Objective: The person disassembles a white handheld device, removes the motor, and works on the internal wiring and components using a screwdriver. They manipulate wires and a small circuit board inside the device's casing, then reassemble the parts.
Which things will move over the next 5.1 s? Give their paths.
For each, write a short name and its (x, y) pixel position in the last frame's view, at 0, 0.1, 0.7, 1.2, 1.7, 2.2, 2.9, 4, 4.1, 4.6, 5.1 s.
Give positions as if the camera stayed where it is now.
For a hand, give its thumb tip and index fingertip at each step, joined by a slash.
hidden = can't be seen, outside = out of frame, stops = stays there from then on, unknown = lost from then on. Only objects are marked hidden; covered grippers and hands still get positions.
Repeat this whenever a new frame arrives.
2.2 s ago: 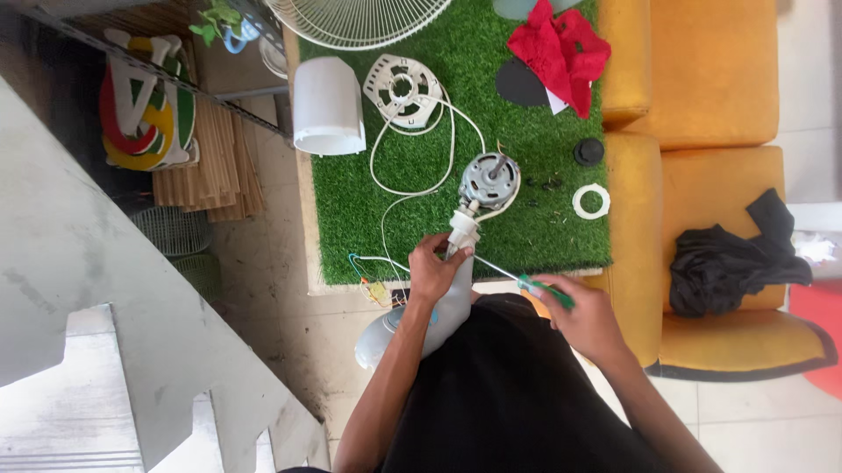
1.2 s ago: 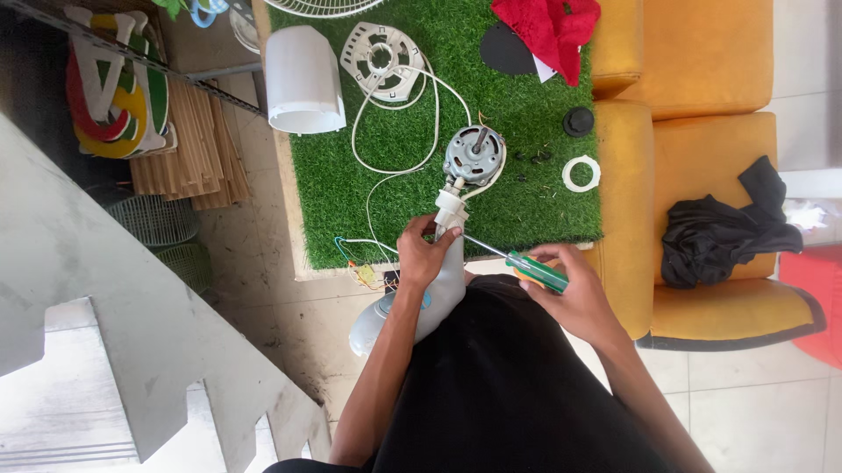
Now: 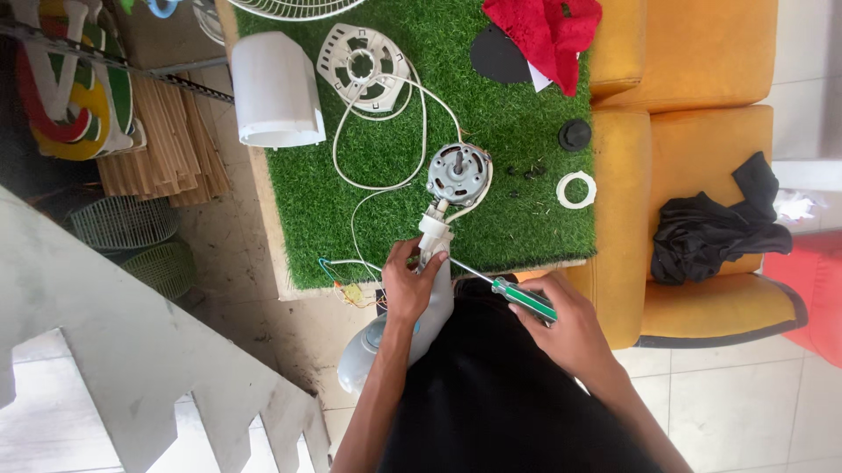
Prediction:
white fan stand with attached metal motor: (432, 240) (430, 238) (423, 228) (420, 229) (419, 225) (418, 231) (423, 228) (418, 213) (419, 210) (427, 211) (436, 215)
green-handled screwdriver: (504, 288) (505, 281) (497, 283) (493, 288) (492, 294) (494, 232) (494, 232) (494, 274) (491, 273) (497, 275) (504, 278)
left hand: (447, 253)/(424, 236) (444, 252)/(420, 235) (436, 246)/(415, 226) (434, 244)/(410, 228) (434, 235)/(412, 226) (431, 244)/(409, 232) (435, 244)/(411, 230) (439, 236)/(406, 209) (439, 238)/(409, 210) (444, 240)/(412, 210) (448, 247)/(421, 211)
right hand: (515, 305)/(526, 285) (516, 300)/(524, 277) (509, 279)/(505, 284) (506, 277)/(497, 295) (490, 273)/(504, 291) (508, 66)/(506, 50) (504, 99)/(509, 103) (517, 292)/(517, 262) (515, 293)/(516, 263) (520, 292)/(518, 258) (520, 282)/(523, 269)

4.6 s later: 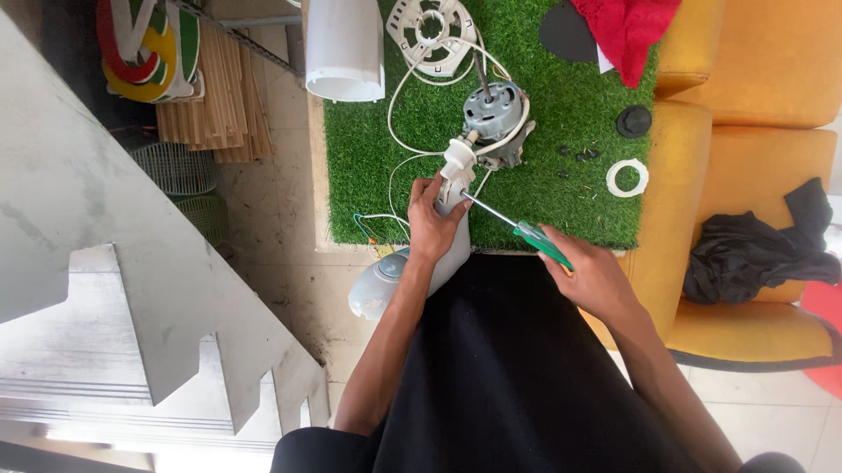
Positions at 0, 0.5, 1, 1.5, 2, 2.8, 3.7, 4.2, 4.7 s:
green-handled screwdriver: (521, 230) (527, 234) (529, 229) (527, 235) (524, 233) (520, 229) (524, 227) (519, 228) (560, 243)
left hand: (469, 204)/(442, 171) (472, 210)/(452, 170) (474, 208)/(453, 168) (475, 209)/(454, 171) (475, 206)/(456, 167) (471, 206)/(450, 167) (472, 204)/(452, 167) (470, 201)/(449, 165) (461, 189)/(439, 164)
right hand: (540, 256)/(542, 223) (541, 246)/(545, 236) (538, 243)/(545, 230) (538, 249)/(541, 243) (534, 244)/(532, 236) (521, 241)/(525, 221) (518, 237)/(527, 240) (512, 235)/(522, 245) (552, 251)/(552, 255)

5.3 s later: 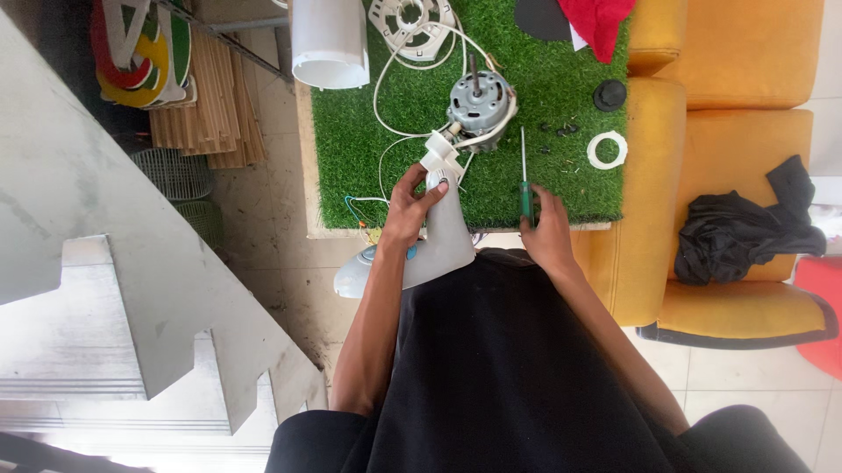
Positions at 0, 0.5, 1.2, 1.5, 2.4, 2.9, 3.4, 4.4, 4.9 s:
white fan stand with attached metal motor: (442, 164) (450, 190) (456, 200) (456, 196) (467, 205) (461, 202) (460, 197) (451, 191) (454, 193)
left hand: (447, 186)/(440, 164) (449, 209)/(450, 170) (459, 224)/(452, 183) (462, 221)/(453, 186) (474, 229)/(465, 191) (472, 227)/(457, 186) (468, 222)/(457, 186) (461, 216)/(442, 177) (464, 216)/(449, 178)
right hand: (528, 219)/(538, 184) (560, 150)/(560, 94) (547, 150)/(548, 108) (545, 151)/(555, 128) (557, 161)/(562, 119) (550, 162)/(564, 133) (549, 157)/(571, 121) (576, 164)/(543, 140) (601, 177)/(562, 151)

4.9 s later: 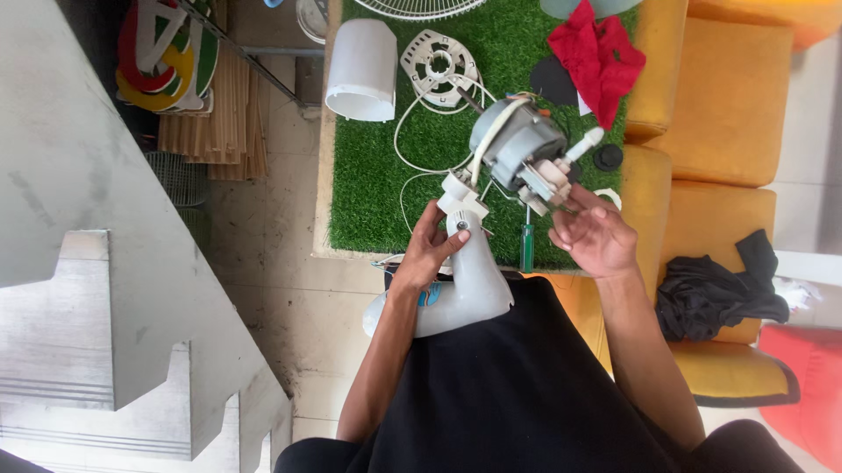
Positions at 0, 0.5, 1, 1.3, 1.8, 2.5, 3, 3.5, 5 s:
white fan stand with attached metal motor: (462, 210) (462, 208) (464, 216) (458, 217) (457, 225) (454, 234) (460, 241) (468, 249) (446, 218)
left hand: (470, 233)/(458, 197) (468, 232)/(461, 191) (463, 220)/(461, 190) (450, 210)/(464, 198) (452, 222)/(465, 204) (450, 237)/(466, 215) (461, 244)/(466, 212) (473, 247)/(478, 210) (462, 222)/(444, 207)
right hand: (598, 211)/(564, 185) (600, 217)/(574, 196) (565, 198)/(562, 213) (548, 202)/(542, 208) (538, 225)/(546, 233) (555, 222)/(550, 222) (550, 246)/(552, 241) (550, 260)/(551, 249) (521, 177)/(494, 174)

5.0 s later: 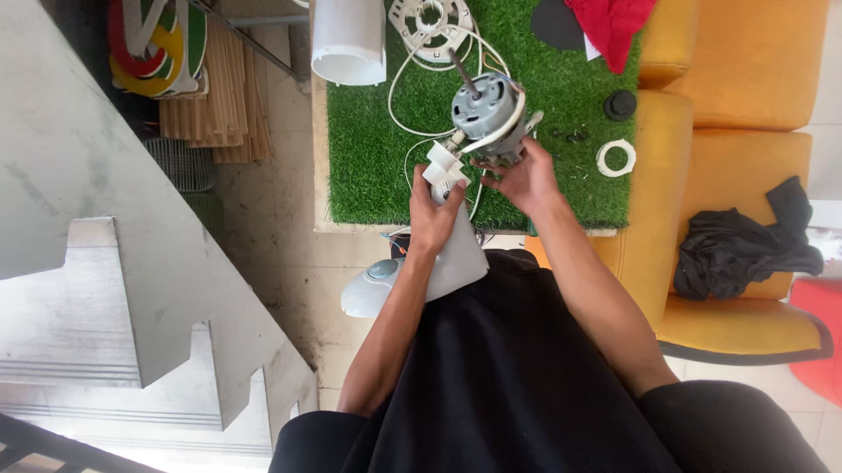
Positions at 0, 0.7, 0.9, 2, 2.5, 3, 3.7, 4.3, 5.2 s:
white fan stand with attached metal motor: (446, 179) (442, 150) (448, 150) (473, 160) (480, 161) (485, 146) (487, 129) (485, 131) (485, 137)
left hand: (463, 179)/(443, 166) (453, 163)/(432, 154) (459, 167)/(438, 149) (474, 197)/(462, 175) (488, 190)/(479, 167) (500, 169)/(492, 144) (511, 134)/(496, 102) (458, 104)/(452, 60) (499, 54)/(517, 35)
right hand: (524, 130)/(496, 131) (501, 119)/(500, 127) (487, 91)/(490, 104) (511, 109)/(519, 86) (513, 108)/(540, 63) (506, 99)/(545, 27) (488, 116)/(528, 24) (481, 133)/(520, 38) (474, 145)/(518, 53)

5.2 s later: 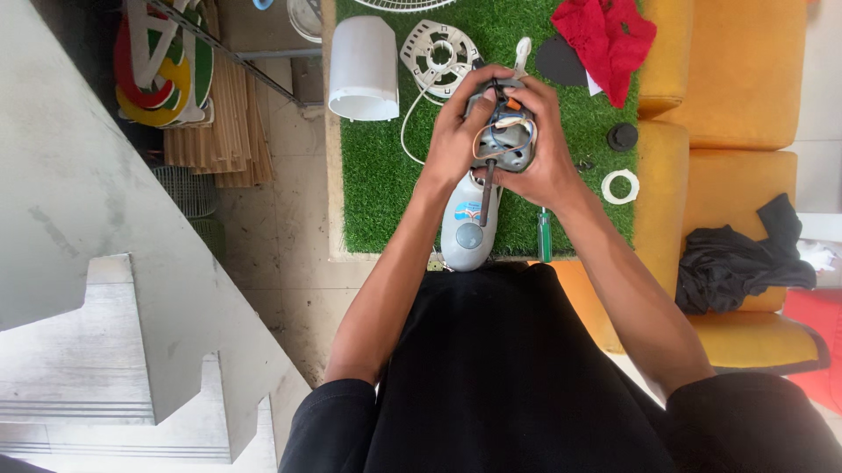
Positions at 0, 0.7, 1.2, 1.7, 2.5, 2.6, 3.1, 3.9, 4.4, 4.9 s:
white fan stand with attached metal motor: (482, 171) (484, 163) (489, 163) (489, 144) (480, 158) (481, 153) (477, 145) (446, 131) (440, 126) (445, 99)
left hand: (491, 93)/(508, 75) (490, 87)/(502, 53) (523, 135)/(508, 65) (500, 26)/(493, 2) (450, 99)/(445, 84) (442, 138)/(434, 120) (462, 226)/(465, 201) (414, 178)/(424, 151) (436, 157)/(419, 131) (416, 86)/(384, 61)
right hand: (471, 179)/(510, 93) (492, 174)/(525, 66) (470, 191)/(506, 133) (464, 173)/(472, 159) (463, 196)/(467, 187) (461, 194)/(464, 187) (460, 182)/(460, 177) (475, 157)/(457, 156) (491, 139)/(463, 149) (534, 110)/(483, 141)

